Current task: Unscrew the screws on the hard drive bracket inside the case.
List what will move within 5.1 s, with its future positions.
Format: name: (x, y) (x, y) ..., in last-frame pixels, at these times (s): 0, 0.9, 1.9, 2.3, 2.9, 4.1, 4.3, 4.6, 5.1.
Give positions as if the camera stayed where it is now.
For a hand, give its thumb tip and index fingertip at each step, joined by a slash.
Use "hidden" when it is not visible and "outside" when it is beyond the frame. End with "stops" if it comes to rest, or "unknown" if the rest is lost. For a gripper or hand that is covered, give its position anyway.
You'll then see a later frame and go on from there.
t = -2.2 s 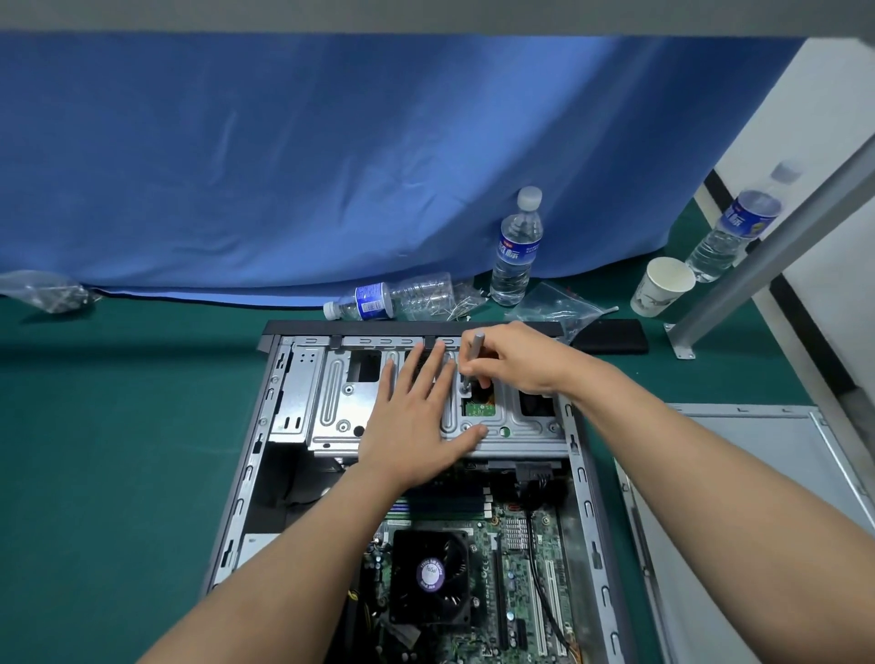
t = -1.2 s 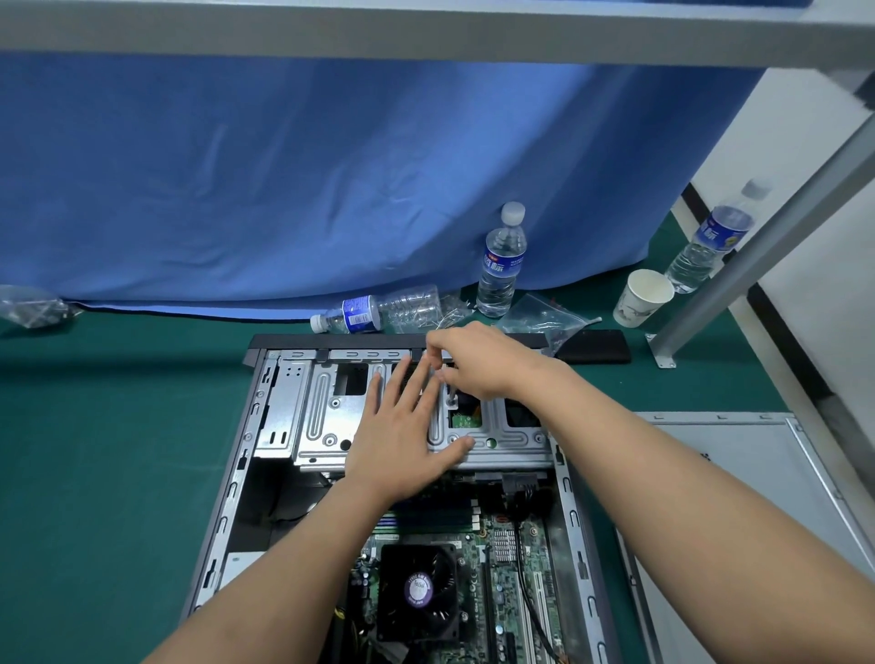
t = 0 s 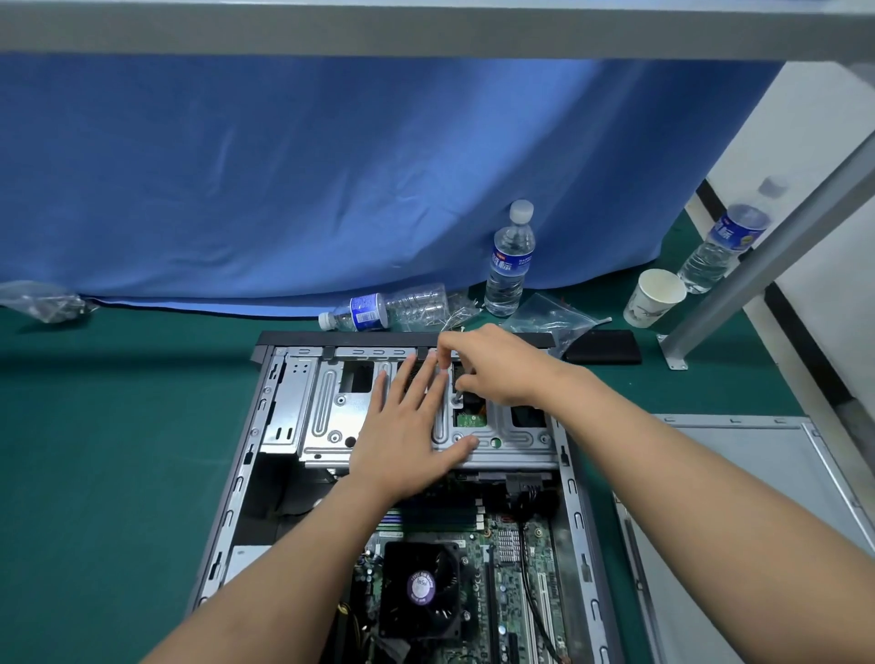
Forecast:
slim gray screwdriver: (457, 366) (458, 366) (470, 373) (469, 368) (474, 368) (471, 368) (484, 374) (475, 366) (472, 369)
right hand: (455, 374)/(444, 364) (448, 358)/(445, 351) (453, 377)/(472, 377) (461, 381)/(460, 368) (457, 368)/(468, 369) (459, 366)/(456, 364) (468, 386)/(467, 375) (463, 361)/(465, 362) (458, 362)/(464, 362)

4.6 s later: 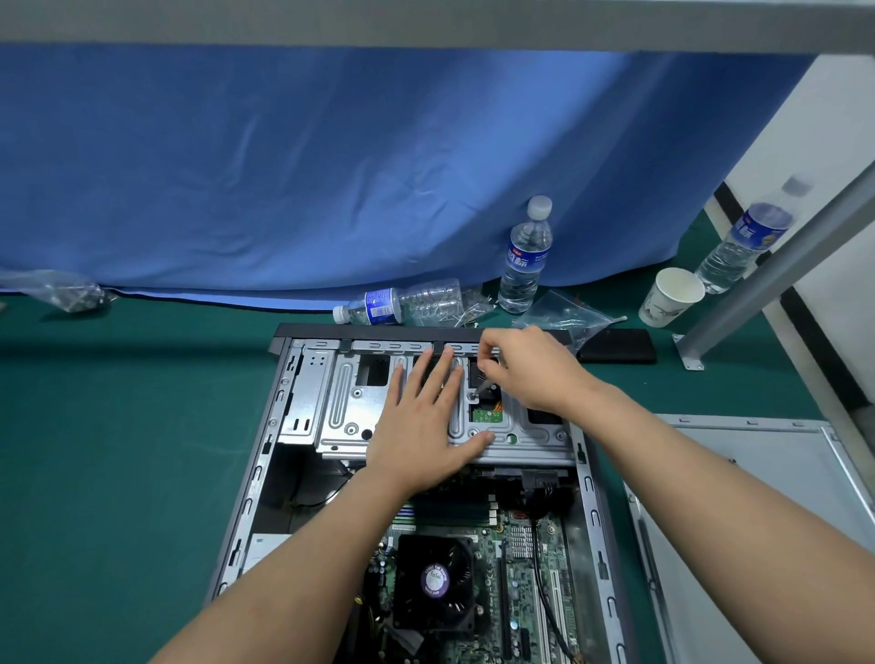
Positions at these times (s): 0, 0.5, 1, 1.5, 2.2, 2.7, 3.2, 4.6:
right hand: (480, 356)/(482, 357) (475, 357)/(481, 357) (468, 357)/(476, 359) (476, 358)/(482, 364) (497, 375)/(488, 371) (494, 357)/(507, 380) (491, 349)/(498, 360) (480, 363)/(478, 369)

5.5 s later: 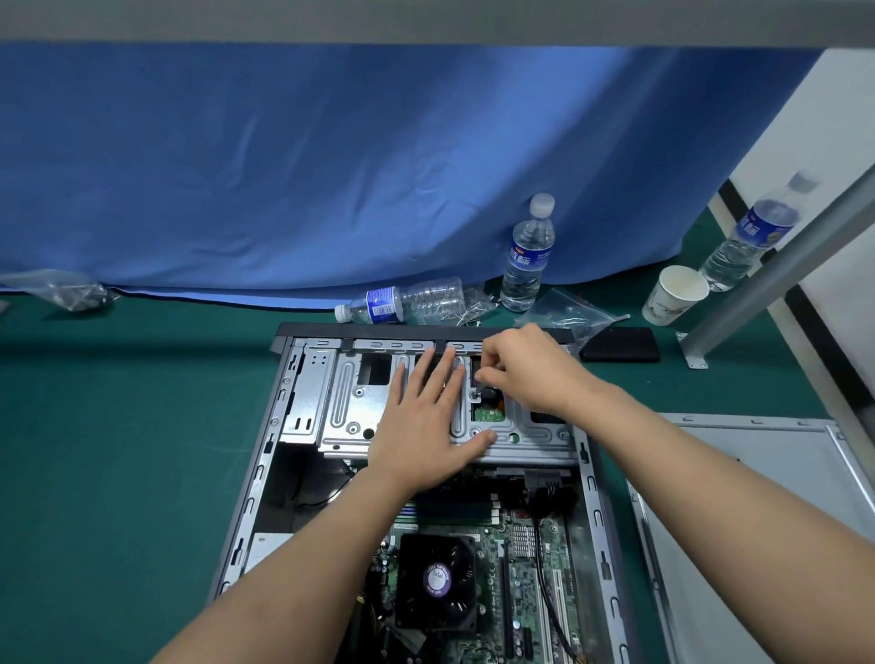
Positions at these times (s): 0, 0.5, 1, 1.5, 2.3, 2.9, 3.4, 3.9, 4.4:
slim gray screwdriver: (488, 372) (487, 374) (495, 370) (488, 367) (513, 375) (510, 390) (511, 377) (505, 383) (492, 376)
left hand: (494, 426)/(462, 353) (495, 427)/(463, 354) (494, 427)/(462, 354) (493, 426)/(462, 353) (486, 419)/(466, 365) (475, 413)/(464, 373) (475, 415)/(467, 375) (476, 417)/(468, 378) (473, 413)/(462, 366)
right hand: (475, 368)/(488, 375) (467, 359)/(491, 367) (480, 363)/(514, 375) (471, 367)/(490, 369) (496, 376)/(504, 383) (492, 376)/(505, 390) (499, 370)/(502, 380) (491, 374)/(494, 382) (473, 366)/(485, 374)

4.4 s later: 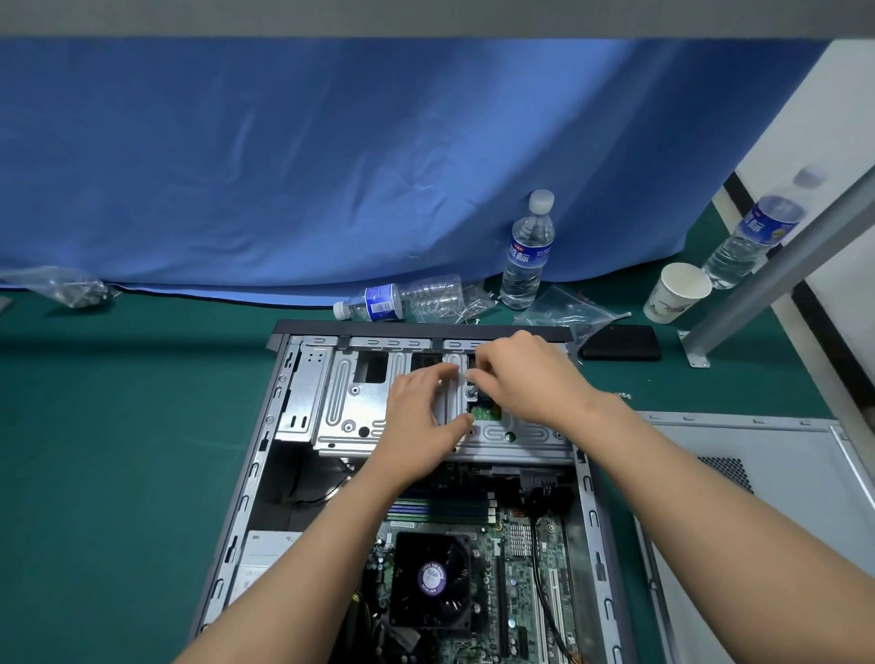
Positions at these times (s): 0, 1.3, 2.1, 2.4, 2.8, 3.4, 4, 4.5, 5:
slim gray screwdriver: (488, 375) (506, 379) (489, 376) (485, 364) (497, 356) (554, 372) (651, 397) (590, 442) (622, 411)
small silver screw: (472, 392) (473, 392) (473, 392) (472, 389) (472, 385) (516, 381) hidden hidden hidden
left hand: (468, 412)/(458, 365) (471, 409)/(455, 371) (466, 403)/(464, 380) (459, 397)/(462, 374) (470, 387)/(466, 365) (513, 384)/(505, 369) (577, 407)/(571, 392) (574, 413)/(538, 361) (579, 413)/(537, 362)
right hand: (468, 365)/(480, 373) (493, 383)/(492, 387) (485, 377)/(480, 381) (483, 369)/(480, 372) (480, 369)/(492, 355) (518, 379)/(524, 381) (617, 408)/(621, 410) (598, 451)/(595, 453) (609, 410)/(620, 435)

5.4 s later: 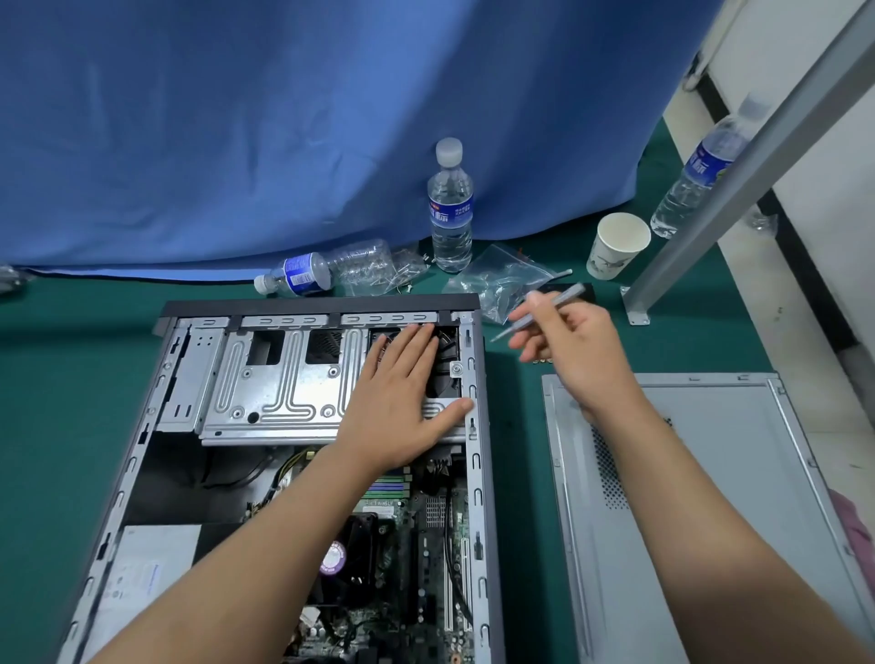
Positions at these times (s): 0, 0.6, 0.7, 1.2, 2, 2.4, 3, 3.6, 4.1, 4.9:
slim gray screwdriver: (541, 311) (483, 330) (481, 331) (468, 329) (463, 334) (459, 335) (460, 335) (457, 336) (461, 333) (458, 347)
right hand: (530, 291)/(510, 320) (465, 323)/(475, 341) (463, 324)/(474, 339) (449, 326)/(464, 336) (446, 345)/(459, 346) (444, 351)/(464, 355) (458, 342)/(461, 340) (454, 335)/(441, 326) (454, 336)/(447, 323) (441, 319)/(452, 318)

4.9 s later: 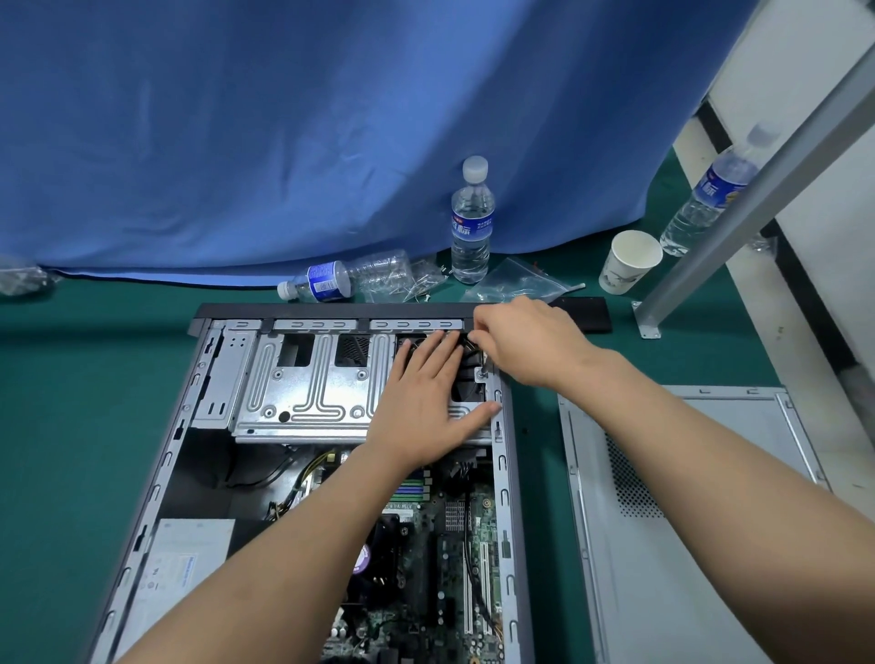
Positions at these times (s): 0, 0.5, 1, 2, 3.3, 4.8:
slim gray screwdriver: (484, 353) (484, 356) (484, 359) (485, 339) (488, 342) (504, 336)
left hand: (497, 398)/(463, 334) (497, 398)/(465, 333) (497, 399)/(462, 335) (496, 398)/(464, 334) (496, 397)/(463, 334) (480, 371)/(479, 355)

